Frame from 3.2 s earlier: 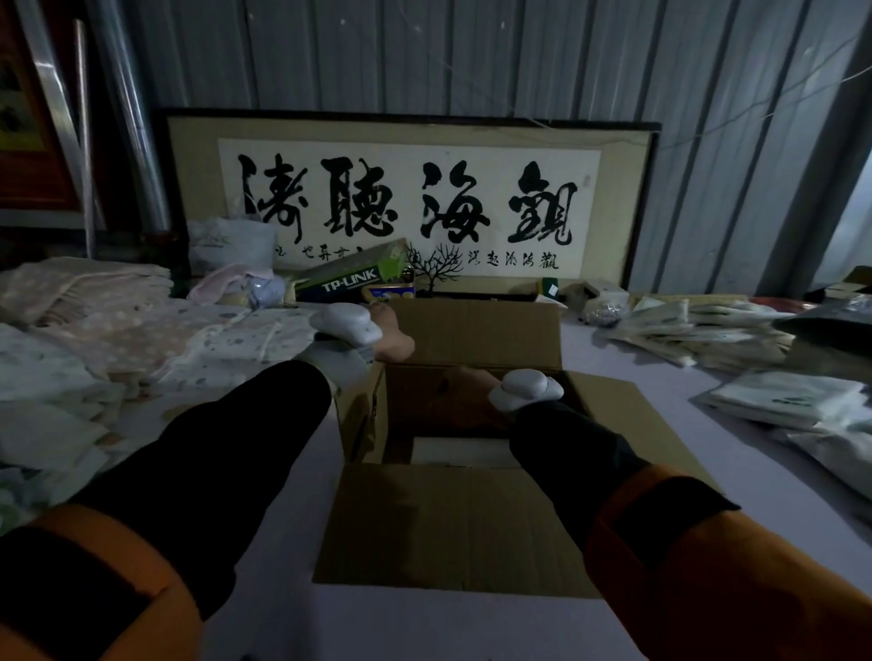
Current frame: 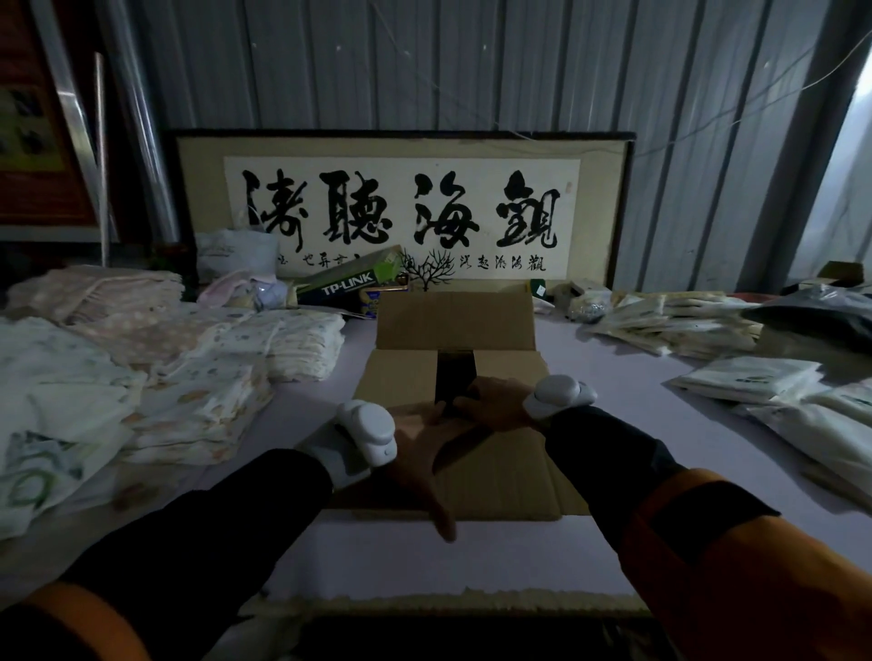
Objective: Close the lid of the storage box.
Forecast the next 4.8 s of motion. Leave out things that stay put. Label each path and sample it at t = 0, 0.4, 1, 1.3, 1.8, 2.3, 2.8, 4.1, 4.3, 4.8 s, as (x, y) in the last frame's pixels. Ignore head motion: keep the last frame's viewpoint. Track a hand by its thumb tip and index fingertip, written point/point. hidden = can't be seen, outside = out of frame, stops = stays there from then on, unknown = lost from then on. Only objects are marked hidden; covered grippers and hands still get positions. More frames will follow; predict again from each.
brown cardboard box: (456, 429) (458, 420) (460, 407) (459, 411) (454, 418) (451, 427) (445, 430) (460, 423) stops

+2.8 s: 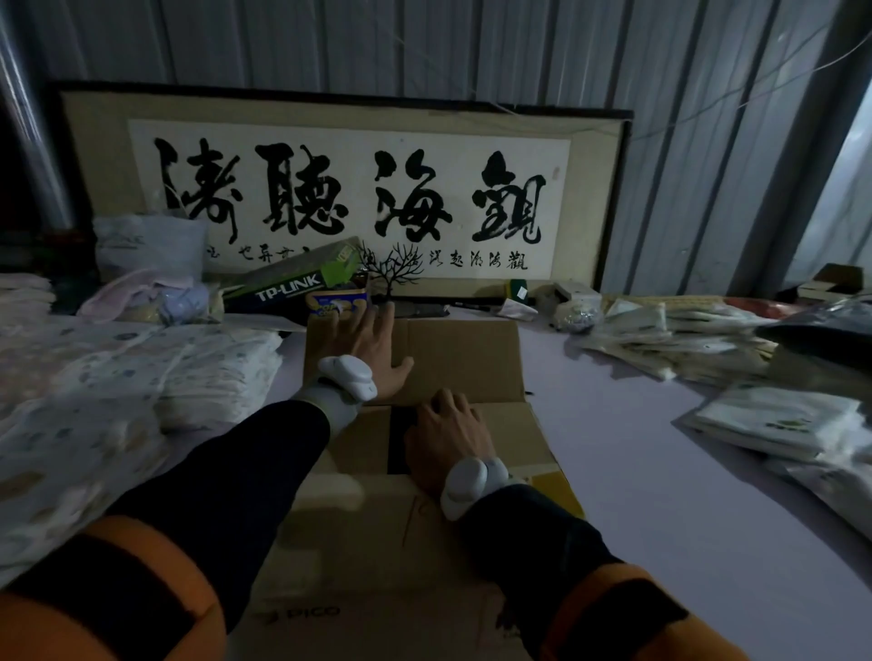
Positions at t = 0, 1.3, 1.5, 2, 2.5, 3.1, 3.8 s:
brown cardboard box: (402, 538) (421, 559) (423, 556) (419, 554) (417, 556) (412, 532) (385, 448)
left hand: (412, 356)/(387, 298) (372, 463)/(379, 424) (368, 472)/(370, 459) (396, 484)/(388, 441) (401, 510)/(389, 446) (398, 550)/(386, 437) (377, 459)/(369, 381)
right hand: (405, 424)/(417, 417) (421, 450)/(438, 409) (415, 461)/(431, 414) (398, 478)/(411, 435) (400, 478)/(407, 436) (396, 461)/(408, 423) (393, 407)/(404, 380)

